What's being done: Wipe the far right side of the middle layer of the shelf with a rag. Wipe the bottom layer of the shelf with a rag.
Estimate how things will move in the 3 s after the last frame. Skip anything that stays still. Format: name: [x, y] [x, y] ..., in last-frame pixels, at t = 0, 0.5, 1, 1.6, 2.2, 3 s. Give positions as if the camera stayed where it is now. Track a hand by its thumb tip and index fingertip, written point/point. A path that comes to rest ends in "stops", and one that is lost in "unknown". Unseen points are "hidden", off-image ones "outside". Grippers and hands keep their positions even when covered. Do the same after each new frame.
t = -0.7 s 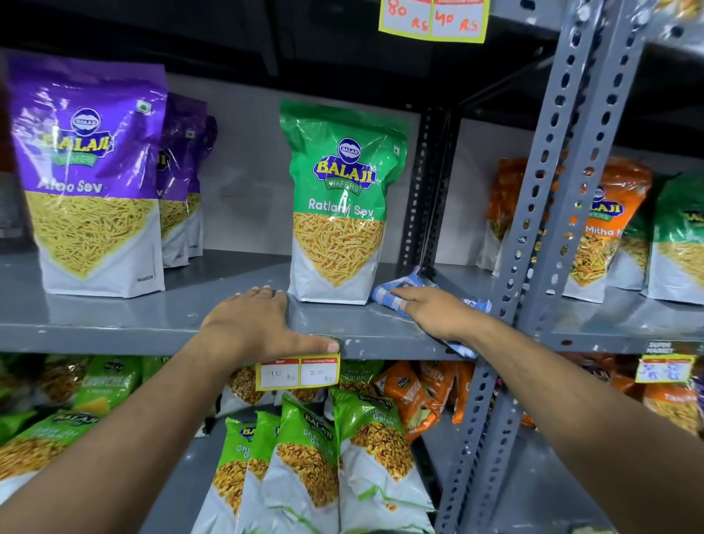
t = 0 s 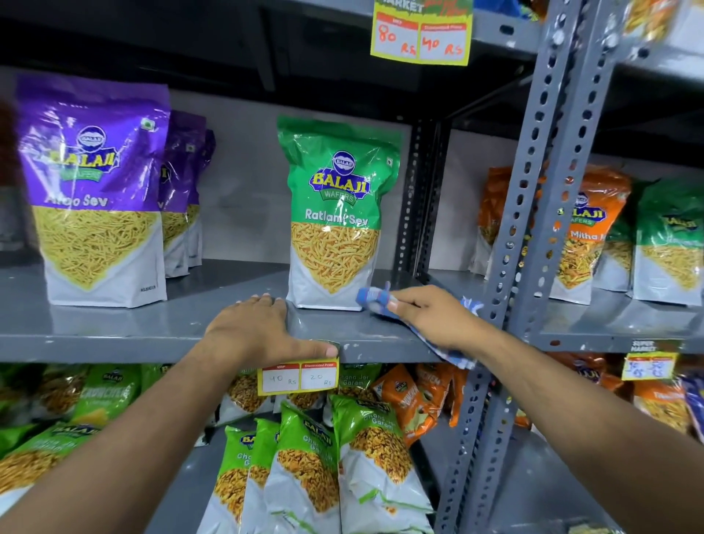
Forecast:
blue and white checkered rag: [424, 322] [400, 332] [392, 342] [320, 376] outside [175, 514]
left hand: [336, 353]/[283, 311] [332, 356]/[281, 309] [311, 359]/[272, 299] [239, 421]/[198, 333] [96, 526]/[97, 466] [135, 510]/[135, 483]
right hand: [386, 301]/[381, 309] [366, 339]/[349, 318] [351, 329]/[339, 318] [322, 344]/[305, 327] [149, 480]/[152, 481] [157, 494]/[179, 467]

